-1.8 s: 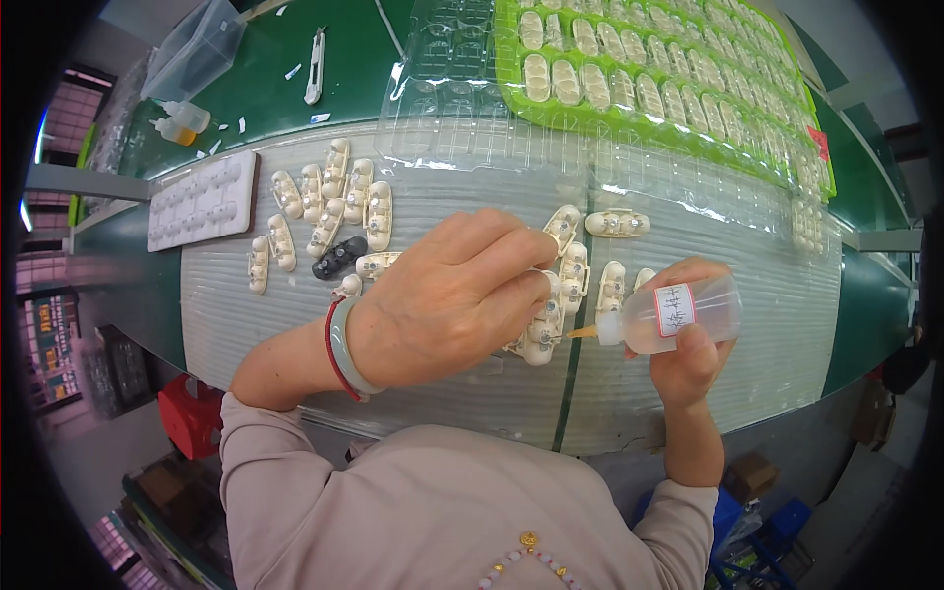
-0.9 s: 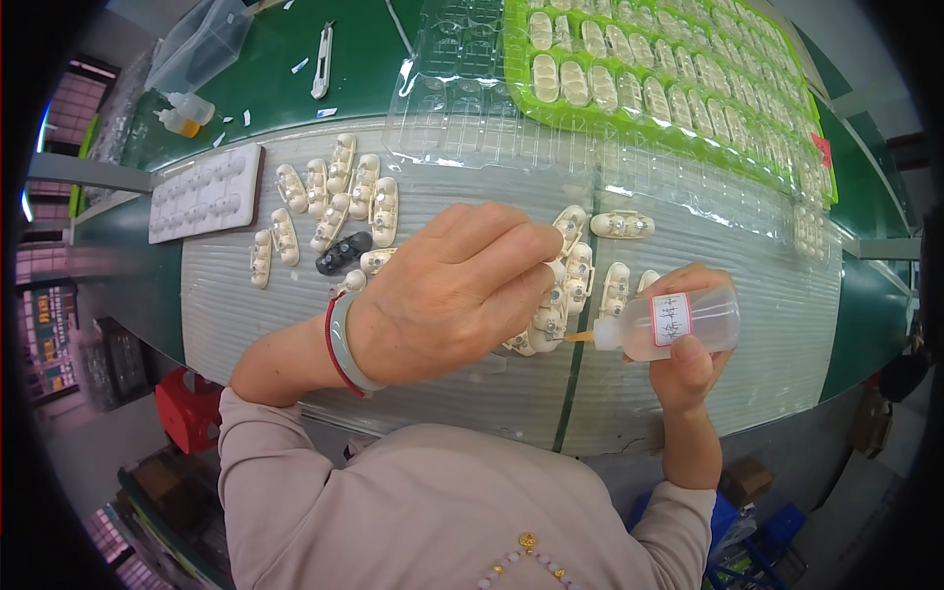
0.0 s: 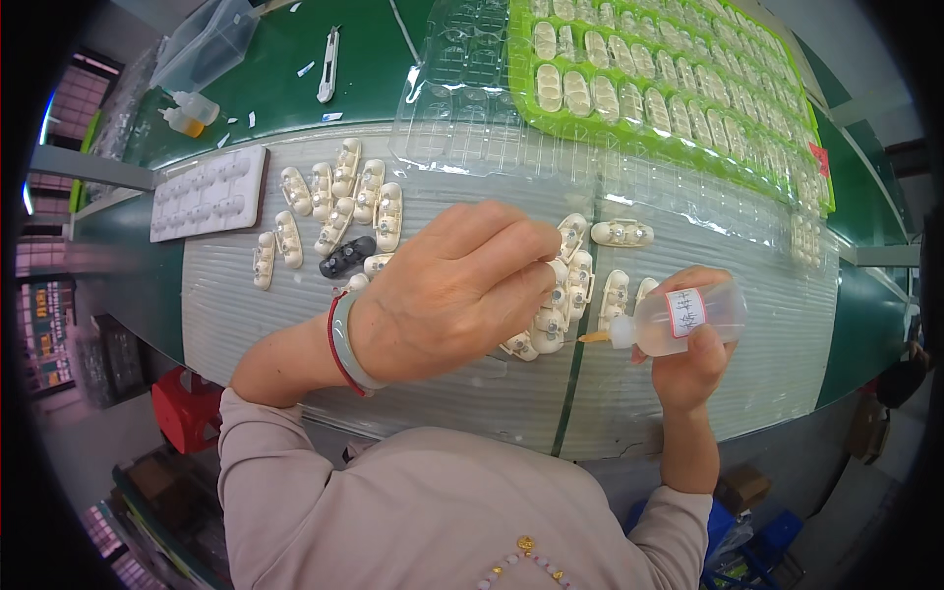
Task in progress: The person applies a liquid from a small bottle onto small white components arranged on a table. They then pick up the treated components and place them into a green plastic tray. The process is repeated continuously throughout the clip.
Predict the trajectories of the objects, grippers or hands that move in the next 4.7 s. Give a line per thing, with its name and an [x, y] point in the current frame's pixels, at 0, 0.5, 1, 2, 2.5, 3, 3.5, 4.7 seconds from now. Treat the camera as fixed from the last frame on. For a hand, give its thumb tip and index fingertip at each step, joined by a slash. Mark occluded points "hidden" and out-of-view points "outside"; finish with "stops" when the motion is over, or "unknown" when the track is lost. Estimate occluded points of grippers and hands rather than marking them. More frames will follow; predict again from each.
clear squeeze bottle with orange nozzle: [683, 319] [696, 291] [698, 289] [780, 298] [785, 309] [725, 308] [709, 309] [704, 314]
white oval plastic component: [550, 308] [360, 149] [444, 228] [437, 225] stops
white oval plastic component: hidden hidden hidden hidden [717, 218] [581, 340] [575, 332] [572, 326]
left hand: [517, 284]/[539, 276] [331, 141]/[330, 129] [410, 225]/[412, 215] [784, 224]/[788, 217] [698, 190]/[720, 184] [537, 328]/[564, 312] [527, 322]/[566, 311] [531, 308]/[562, 305]
right hand: [705, 323]/[679, 280] [742, 278]/[700, 256] [744, 275]/[700, 252] [798, 296]/[775, 261] [802, 314]/[787, 274] [751, 314]/[720, 273] [725, 315]/[709, 273] [706, 323]/[705, 280]

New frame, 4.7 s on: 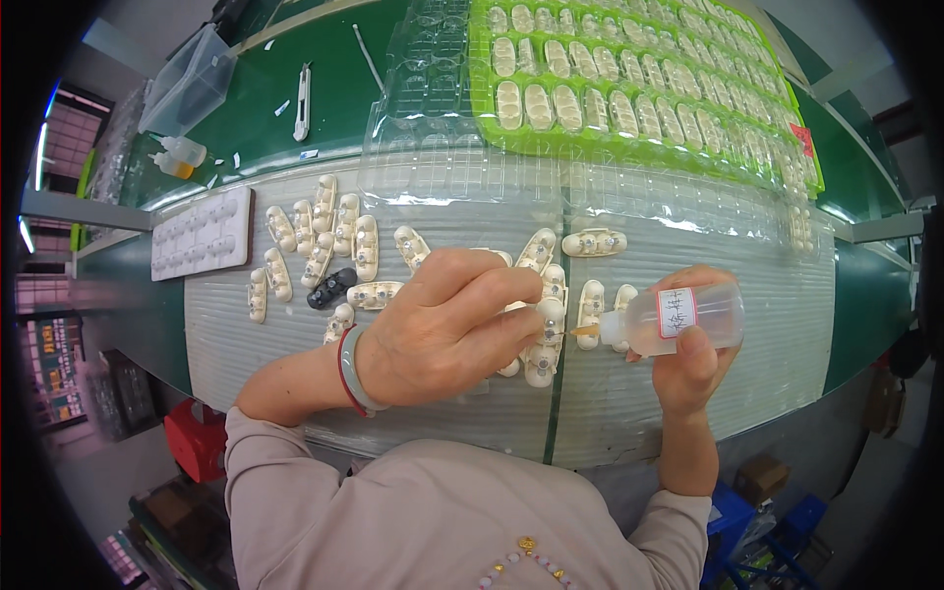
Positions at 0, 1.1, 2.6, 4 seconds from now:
clear squeeze bottle with orange nozzle: [679, 319] [668, 321] [698, 298] [753, 283]
white oval plastic component: [543, 342] [535, 334] [500, 233] hidden
left hand: [503, 327]/[528, 323] [500, 318]/[522, 312] [464, 227]/[468, 214] [756, 155]/[757, 147]
right hand: [678, 328]/[679, 283] [669, 332]/[665, 284] [724, 298]/[690, 265] [757, 277]/[742, 243]

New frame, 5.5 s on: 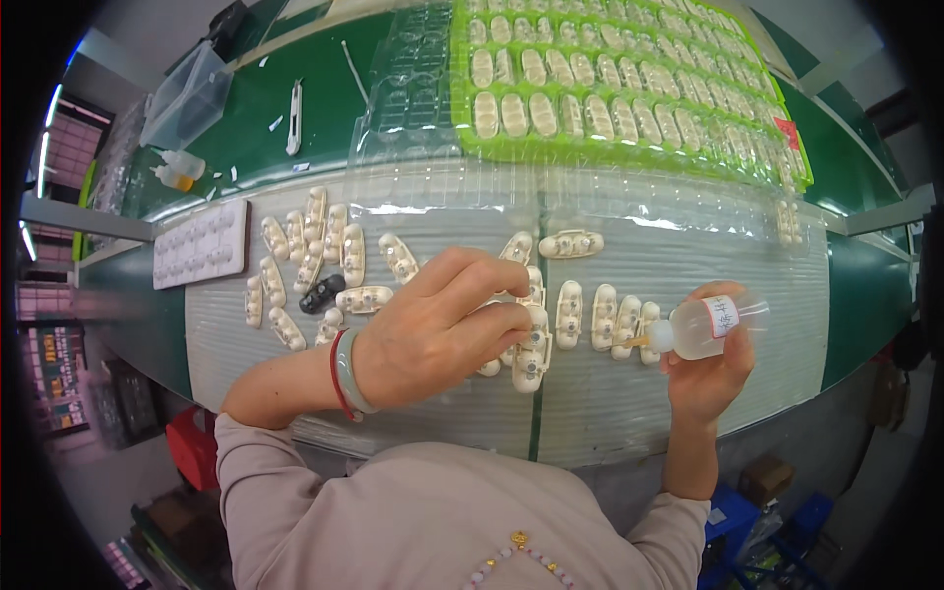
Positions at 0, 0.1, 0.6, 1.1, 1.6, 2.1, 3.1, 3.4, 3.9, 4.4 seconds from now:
clear squeeze bottle with orange nozzle: [710, 324] [696, 329] [674, 327] [670, 324] [663, 330] [661, 330] [652, 336] [658, 339] [654, 335] [722, 306]
white oval plastic component: [531, 350] [536, 360] [539, 362] [541, 360] [538, 358] [538, 355] [533, 344] [532, 337] [533, 335] [542, 385]
left hand: [508, 328]/[524, 316] [510, 341]/[526, 327] [502, 351]/[530, 337] [504, 350]/[531, 334] [504, 350]/[530, 335] [502, 345]/[528, 332] [501, 329]/[520, 318] [500, 324]/[518, 313] [499, 322]/[518, 310] [514, 378]/[540, 366]
right hand: [744, 325]/[709, 292] [720, 330]/[693, 292] [689, 334]/[674, 290] [683, 332]/[670, 291] [666, 341]/[663, 296] [667, 339]/[662, 295] [657, 345]/[651, 302] [665, 346]/[656, 302] [658, 346]/[652, 302] [757, 302]/[718, 271]

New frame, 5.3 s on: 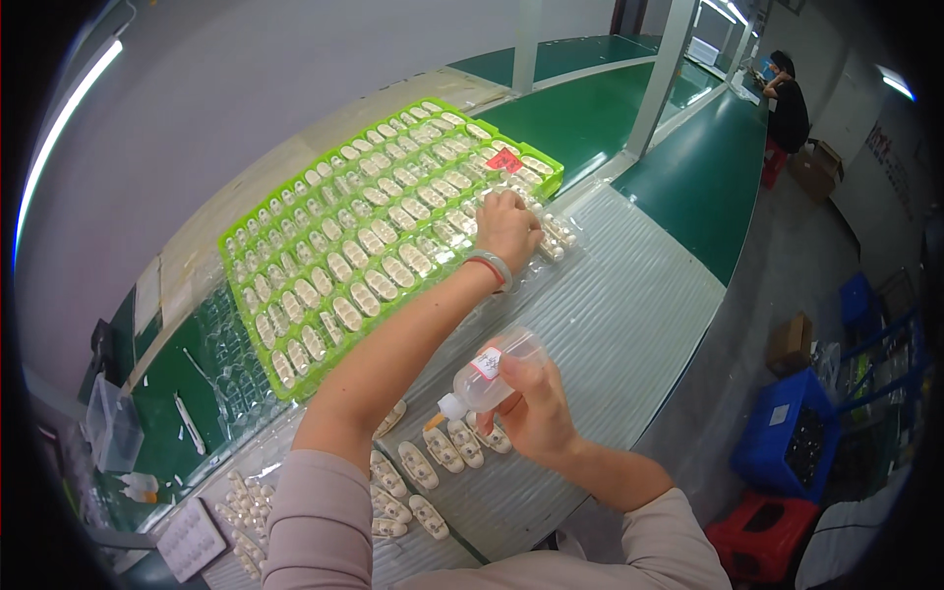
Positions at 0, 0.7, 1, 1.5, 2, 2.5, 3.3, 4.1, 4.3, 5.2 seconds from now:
clear squeeze bottle with orange nozzle: [494, 373] [489, 401] [468, 420] [465, 427] [466, 429] [460, 432] [453, 447] [453, 452] [455, 450] [469, 412]
white oval plastic component: hidden [387, 482] [392, 503] [392, 503] [391, 499] [395, 501] [385, 497] [386, 496] [386, 496] [312, 544]
left hand: [537, 236]/[536, 231] [376, 478]/[373, 466] [382, 506]/[375, 492] [379, 512]/[375, 491] [380, 502]/[377, 489] [382, 507]/[381, 492] [376, 498]/[369, 488] unknown
right hand: [509, 363]/[483, 355] [505, 377]/[476, 376] [475, 418]/[457, 398] [465, 433]/[455, 402] [463, 434]/[454, 404] [459, 436]/[449, 408] [449, 452]/[443, 421] [450, 460]/[444, 424] [452, 460]/[445, 425] [477, 379]/[457, 392]

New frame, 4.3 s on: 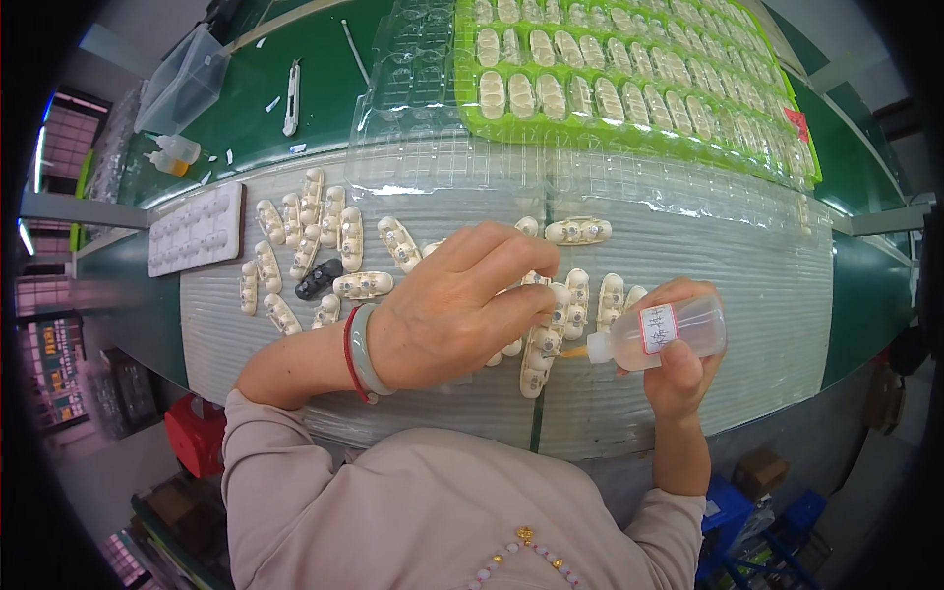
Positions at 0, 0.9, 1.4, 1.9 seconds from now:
clear squeeze bottle with orange nozzle: [662, 332] [687, 302] [696, 291] [745, 295]
white oval plastic component: [547, 326] [367, 316] [389, 321] hidden
left hand: [523, 311]/[538, 299] [352, 310]/[350, 295] [517, 180]/[535, 150] [785, 167]/[784, 155]
right hand: [661, 342]/[663, 296] [735, 285]/[689, 273] [724, 285]/[700, 267] [770, 298]/[748, 268]

